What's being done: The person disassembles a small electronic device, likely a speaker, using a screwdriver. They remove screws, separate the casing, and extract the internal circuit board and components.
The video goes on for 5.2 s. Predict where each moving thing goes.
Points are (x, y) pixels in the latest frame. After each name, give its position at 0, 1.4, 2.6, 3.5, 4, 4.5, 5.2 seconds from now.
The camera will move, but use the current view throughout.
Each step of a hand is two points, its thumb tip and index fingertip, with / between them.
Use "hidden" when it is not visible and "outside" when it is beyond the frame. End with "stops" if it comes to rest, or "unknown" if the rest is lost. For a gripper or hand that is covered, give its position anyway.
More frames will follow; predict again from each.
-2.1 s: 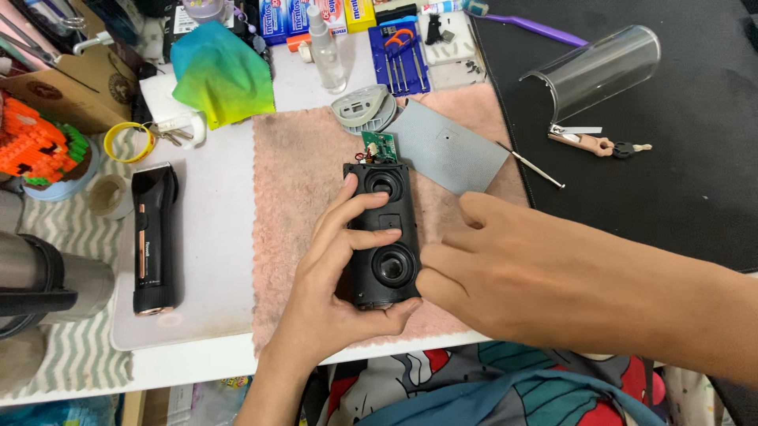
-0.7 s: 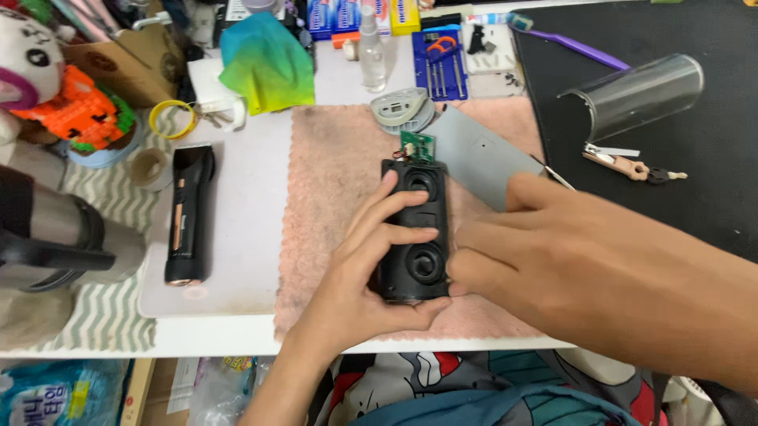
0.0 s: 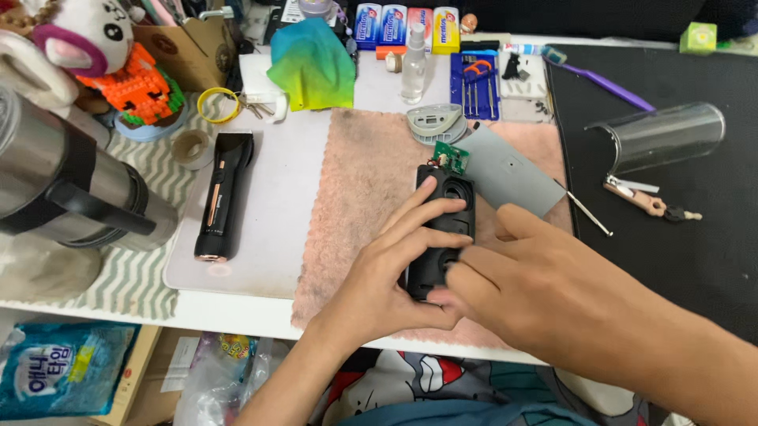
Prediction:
black and white cylindrical speaker with attached circuit board: (441, 234) (451, 235) (463, 238) (465, 233) (467, 233) (480, 230) (503, 271)
thin metal precision screwdriver: hidden (467, 289) (515, 303) (499, 301) (487, 299) (595, 255) (643, 287)
left hand: (447, 292)/(469, 246) (477, 301)/(480, 254) (512, 313)/(431, 201) (501, 309)/(427, 207) (509, 312)/(421, 206) (505, 232)/(387, 157) (531, 305)/(528, 214)
right hand: (477, 268)/(495, 303) (471, 298)/(502, 308) (511, 303)/(517, 343) (494, 294)/(526, 342) (486, 297)/(521, 334) (598, 265)/(554, 227) (654, 287)/(644, 284)

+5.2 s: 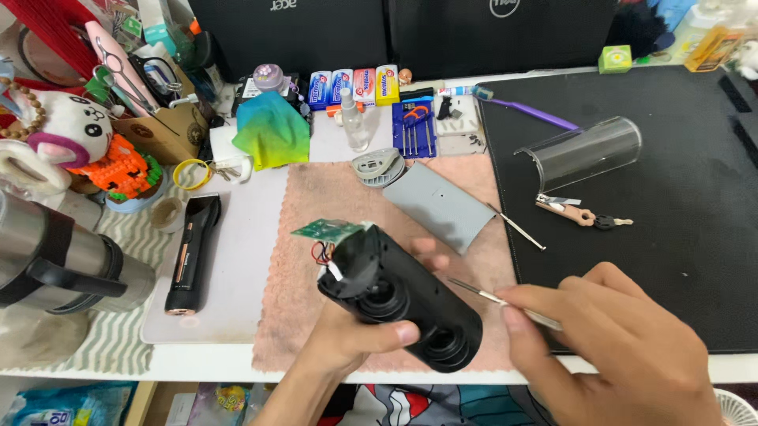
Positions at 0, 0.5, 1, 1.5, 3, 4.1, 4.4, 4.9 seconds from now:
black and white cylindrical speaker with attached circuit board: (400, 301) (410, 292) (400, 284) (400, 275) (463, 305) (443, 321) (450, 315) (455, 321)
thin metal precision screwdriver: (503, 303) (472, 294) (471, 282) (494, 284) (520, 305) (501, 318) (499, 327) (513, 343)
left hand: (416, 329)/(428, 246) (452, 337)/(426, 239) (455, 316)/(429, 252) (448, 312)/(414, 231) (498, 352)/(487, 259) (498, 327)/(465, 262) (500, 342)/(460, 268) (493, 358)/(463, 267)
right hand: (511, 302)/(504, 300) (482, 306)/(477, 287) (473, 300)/(485, 293) (482, 291)/(486, 279) (535, 314)/(525, 344) (507, 328)/(508, 331) (512, 334)/(507, 357) (508, 346)/(511, 352)

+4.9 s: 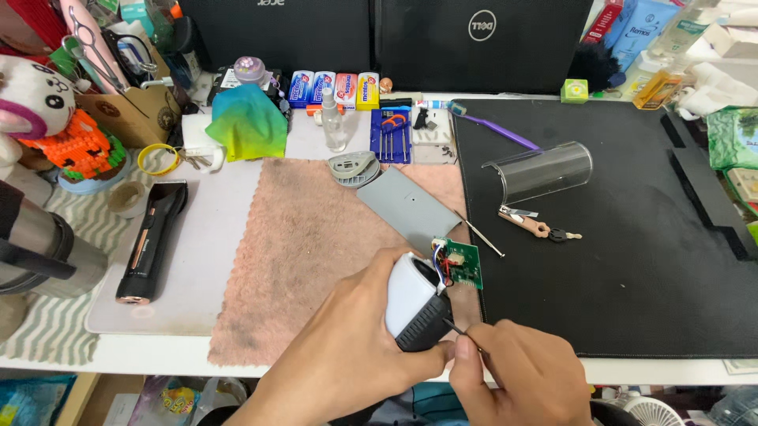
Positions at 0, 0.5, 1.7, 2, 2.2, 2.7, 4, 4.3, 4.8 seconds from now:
black and white cylindrical speaker with attached circuit board: (415, 314) (415, 305) (407, 315) (402, 317) (400, 317) (399, 315) (318, 336) (315, 340) (311, 332)
thin metal precision screwdriver: (467, 336) (461, 325) (464, 323) (460, 321) (456, 318) hidden (397, 317) (385, 323) (383, 329)
left hand: (447, 347)/(425, 264) (446, 337)/(426, 243) (444, 313)/(421, 252) (441, 311)/(424, 253) (433, 289)/(425, 251) (428, 293)/(410, 249) (341, 315)/(339, 261) (332, 312)/(330, 254) (335, 320)/(328, 241)
right hand: (462, 338)/(464, 345) (471, 327)/(459, 359) (471, 334)/(463, 351) (463, 330)/(462, 349) (451, 325)/(463, 317) (455, 310)/(475, 335) (408, 323)/(424, 331) (392, 325)/(402, 336) (386, 332)/(393, 330)

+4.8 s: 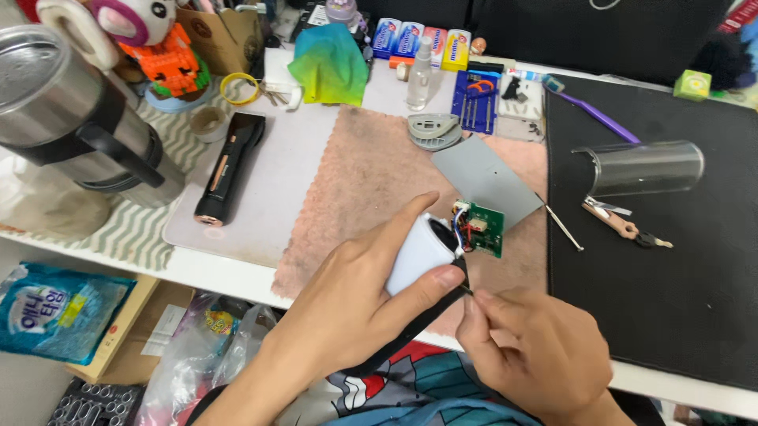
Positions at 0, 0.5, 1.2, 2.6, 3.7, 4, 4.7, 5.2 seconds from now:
black and white cylindrical speaker with attached circuit board: (416, 280) (467, 269) (508, 263) (498, 273) (447, 253) (456, 264) (517, 224) (508, 225)
thin metal precision screwdriver: (473, 295) (508, 288) (546, 301) (551, 296) (679, 244) (708, 252) stops
left hand: (451, 273)/(439, 194) (502, 294)/(480, 190) (546, 277)/(526, 192) (547, 265)/(523, 207) (421, 158)/(499, 214) (431, 172)/(522, 192) (527, 267)/(514, 164) (507, 234)/(521, 171)
right hand: (474, 298)/(486, 298) (514, 308)/(525, 310) (548, 302)/(592, 335) (558, 309)/(565, 332) (676, 250)/(682, 245) (681, 232)/(684, 223) (495, 317)/(552, 224) (557, 290)/(583, 227)

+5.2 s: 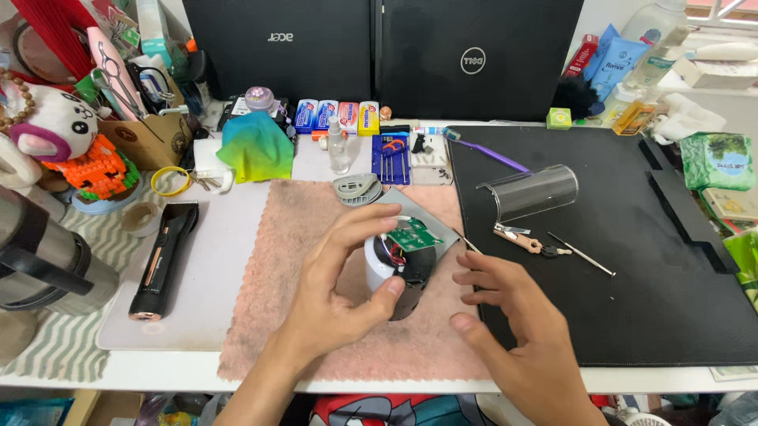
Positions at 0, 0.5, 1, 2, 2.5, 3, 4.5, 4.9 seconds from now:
black and white cylindrical speaker with attached circuit board: (397, 270) (398, 270) (397, 267) (390, 272) (388, 276) (385, 274) (399, 268) (409, 283)
left hand: (399, 277)/(396, 225) (388, 271)/(381, 242) (388, 254)/(379, 208) (391, 250)/(392, 234) (369, 239)/(369, 212) (372, 241)/(375, 213) (348, 216)/(387, 213) (354, 214)/(385, 215)
right hand: (460, 314)/(468, 256) (420, 287)/(428, 223) (435, 248)/(421, 205) (419, 275)/(403, 248) (408, 258)/(398, 235) (402, 268)/(390, 242) (411, 288)/(396, 259) (423, 319)/(432, 262)

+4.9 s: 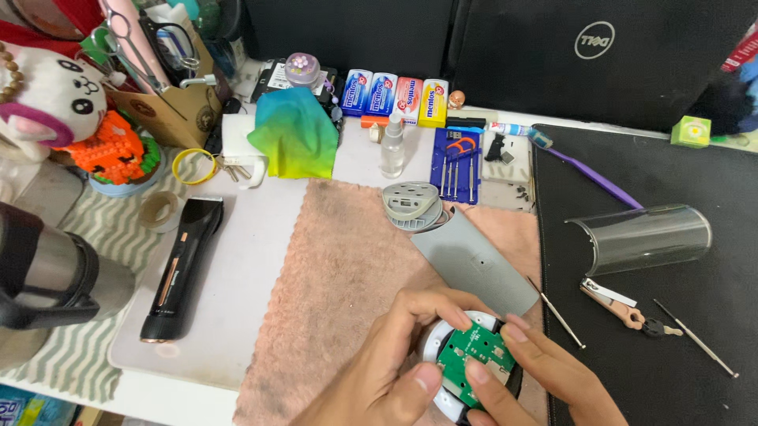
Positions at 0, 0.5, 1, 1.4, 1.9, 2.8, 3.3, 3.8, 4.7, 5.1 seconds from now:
grey plastic speaker end cap: (411, 202) (411, 202) (411, 202) (411, 202) (411, 202) (411, 202) (410, 203) (410, 202) (414, 208) (359, 214)
left hand: (432, 368)/(466, 325) (442, 358)/(467, 324) (455, 351)/(474, 318) (459, 351)/(482, 323) (456, 356)/(482, 321) (395, 240)/(405, 197) (384, 231)/(392, 208) (389, 221)/(390, 211) (404, 236)/(406, 219) (349, 197)/(362, 199)
right hand: (477, 401)/(501, 336) (476, 404)/(482, 360) (478, 418)/(499, 334) (509, 398)/(500, 351) (504, 403)/(498, 356) (544, 321)/(542, 292) (543, 325)/(534, 302) (538, 332)/(529, 310) stops

